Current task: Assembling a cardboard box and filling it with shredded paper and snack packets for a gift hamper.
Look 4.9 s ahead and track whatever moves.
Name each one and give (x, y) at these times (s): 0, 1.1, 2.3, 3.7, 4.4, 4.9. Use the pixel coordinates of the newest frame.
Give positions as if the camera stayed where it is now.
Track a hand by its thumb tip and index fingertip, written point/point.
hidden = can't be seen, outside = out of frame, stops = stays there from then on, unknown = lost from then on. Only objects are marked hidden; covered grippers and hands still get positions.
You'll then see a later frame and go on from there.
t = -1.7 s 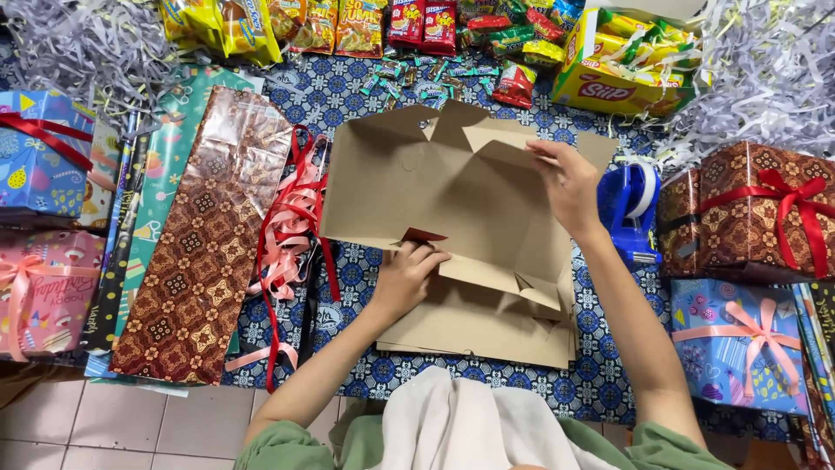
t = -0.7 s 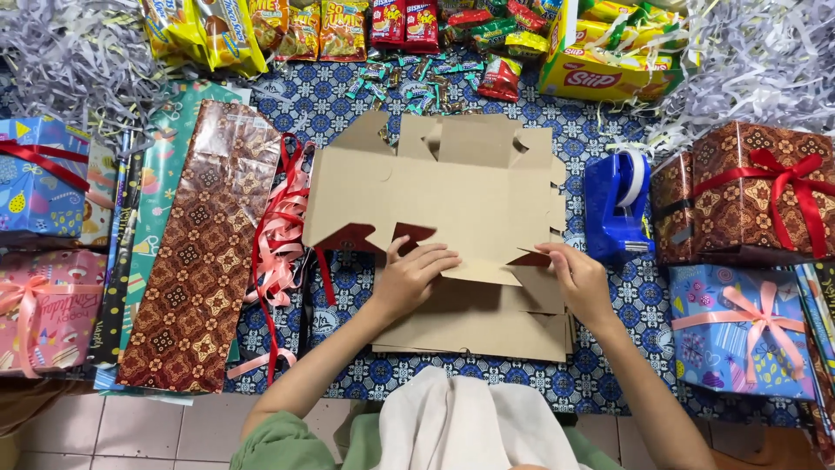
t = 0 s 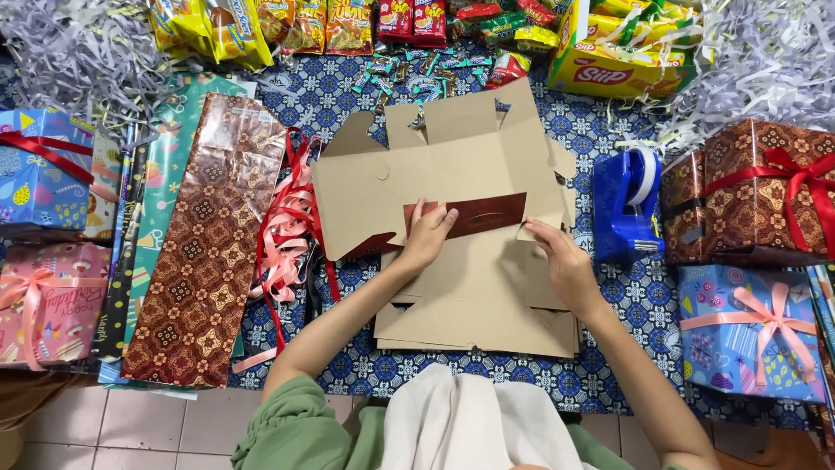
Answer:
brown cardboard box with red outside: (450, 176) (449, 170) (457, 172) (468, 158) (473, 159) (475, 160)
left hand: (454, 211)/(449, 233) (464, 209)/(467, 204) (476, 231)/(469, 220) (462, 222)/(457, 223) (461, 209)/(455, 209) (462, 208)/(453, 209)
right hand: (539, 239)/(526, 225) (553, 233)/(542, 231) (499, 219)/(511, 200) (503, 214)/(507, 214) stops

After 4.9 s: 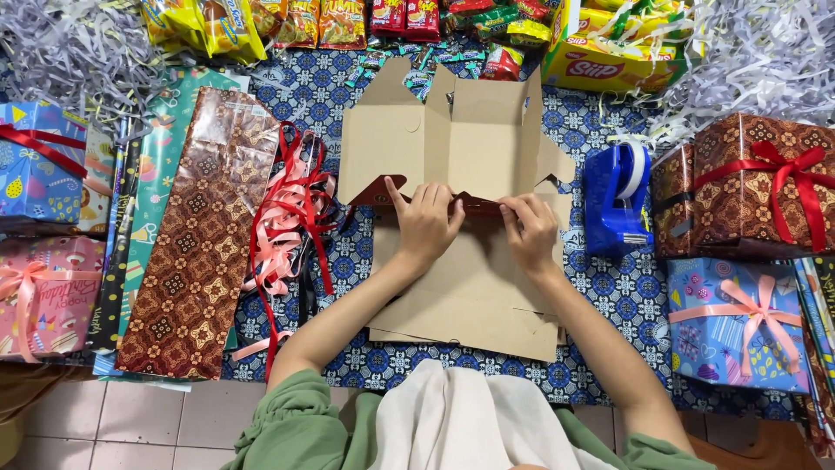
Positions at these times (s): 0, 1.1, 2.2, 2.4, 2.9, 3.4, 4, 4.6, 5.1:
brown cardboard box with red outside: (470, 150) (481, 146) (477, 153) (488, 163) (492, 169) (490, 170) (491, 161) stops
left hand: (457, 200)/(449, 200) (472, 201)/(474, 207) (393, 168)/(415, 124) (405, 166)/(428, 126) (470, 148)/(461, 109) (467, 91)/(466, 101) (497, 239)/(501, 203) (478, 208)/(475, 201) (476, 200)/(473, 197)
right hand: (501, 203)/(498, 202) (531, 210)/(538, 186) (544, 205)/(515, 187) (547, 220)/(513, 199) (516, 217)/(517, 220) (520, 216)/(522, 219) (512, 227)/(517, 225) (532, 222)/(529, 220) (520, 208)/(524, 206)

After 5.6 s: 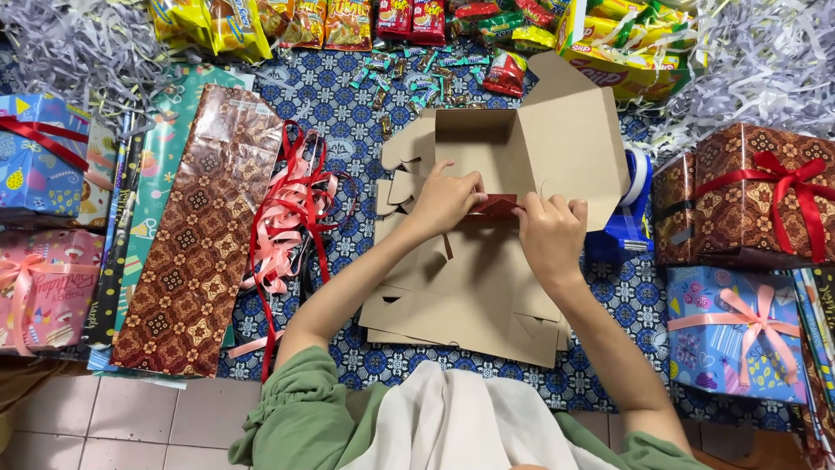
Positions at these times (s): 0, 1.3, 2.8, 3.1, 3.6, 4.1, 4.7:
brown cardboard box with red outside: (496, 157) (495, 154) (495, 151) (479, 163) (478, 201) (481, 192) (482, 180)
left hand: (482, 200)/(475, 196) (456, 234)/(452, 221) (473, 198)/(466, 192) (498, 251)/(497, 230) (440, 185)/(447, 149) (433, 159)/(444, 139) (430, 176)/(444, 167)
right hand: (515, 209)/(525, 205) (494, 203)/(506, 198) (504, 195)/(490, 187) (521, 201)/(515, 204) (518, 195)/(518, 181) (530, 175)/(532, 149) (534, 183)/(537, 135)

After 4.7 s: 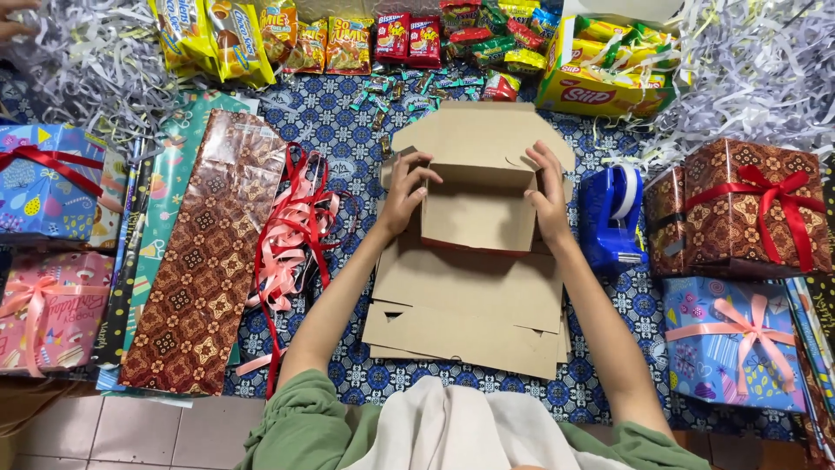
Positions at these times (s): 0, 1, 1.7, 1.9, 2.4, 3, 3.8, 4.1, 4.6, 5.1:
brown cardboard box with red outside: (478, 193) (468, 184) (453, 185) (460, 172) (463, 162) (448, 169) (420, 175) stops
bunch of shredded paper: hidden hidden hidden hidden hidden (736, 49) (478, 155) (470, 165) (406, 162) (478, 208)
left hand: (427, 190)/(441, 181) (432, 190)/(435, 156) (429, 189)/(434, 157) (428, 188)/(431, 156) (428, 190)/(431, 156) (421, 187)/(414, 159) (470, 193)/(469, 163) (470, 176)/(468, 166) (429, 174)/(430, 165) (460, 215)/(481, 201)
right hand: (529, 195)/(529, 149) (527, 177)/(531, 152) (453, 176)/(444, 147) (525, 105)/(523, 85) (657, 133)/(670, 122) (764, 49)/(757, 16) (470, 193)/(475, 160) (473, 203)/(468, 126) (610, 130)/(581, 116) (794, 70)/outside

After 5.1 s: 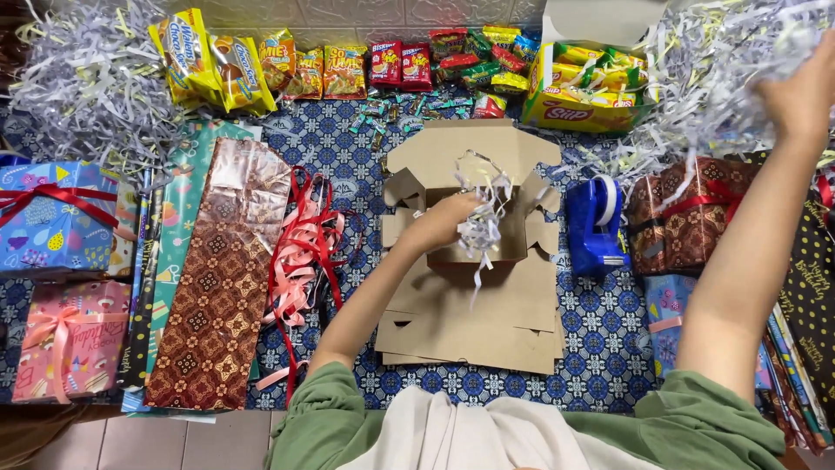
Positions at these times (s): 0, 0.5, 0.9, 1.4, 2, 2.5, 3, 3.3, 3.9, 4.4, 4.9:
bunch of shredded paper: (483, 219) (484, 233) (493, 190) (518, 146) (480, 228) (484, 225) (477, 225) (474, 235) (478, 230) (467, 234) (468, 239)
left hand: (466, 227)/(486, 213) (471, 239)/(480, 226) (483, 213)/(490, 172) (502, 202)/(510, 160) (461, 242)/(471, 219) (486, 261)/(480, 242) (457, 241)/(453, 235) (471, 208)/(462, 202) (463, 228)/(460, 214) (458, 242)/(449, 218) (439, 234)/(428, 207)
right hand: (760, 91)/(830, 32) (529, 171)/(522, 154) (510, 177)/(508, 173) (500, 204)/(508, 198) (490, 232)/(484, 205) (502, 238)/(498, 205) (498, 255)/(489, 246) (483, 214)/(477, 206) (497, 238)/(495, 219) (481, 252)/(458, 222) (481, 261)/(467, 250)

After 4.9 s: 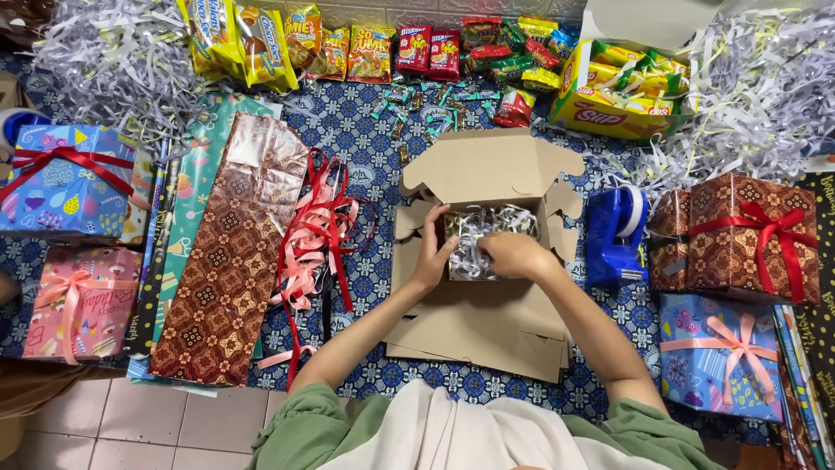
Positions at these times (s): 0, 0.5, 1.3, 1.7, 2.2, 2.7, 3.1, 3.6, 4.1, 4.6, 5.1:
right hand: (497, 263)/(484, 251) (495, 221)/(496, 207) (495, 229)/(498, 225) (472, 266)/(454, 234) (497, 239)/(495, 226) (496, 249)/(494, 234) (496, 226)/(491, 215) (461, 274)/(457, 265) (492, 254)/(484, 232) (499, 268)/(494, 241) (469, 274)/(457, 251)

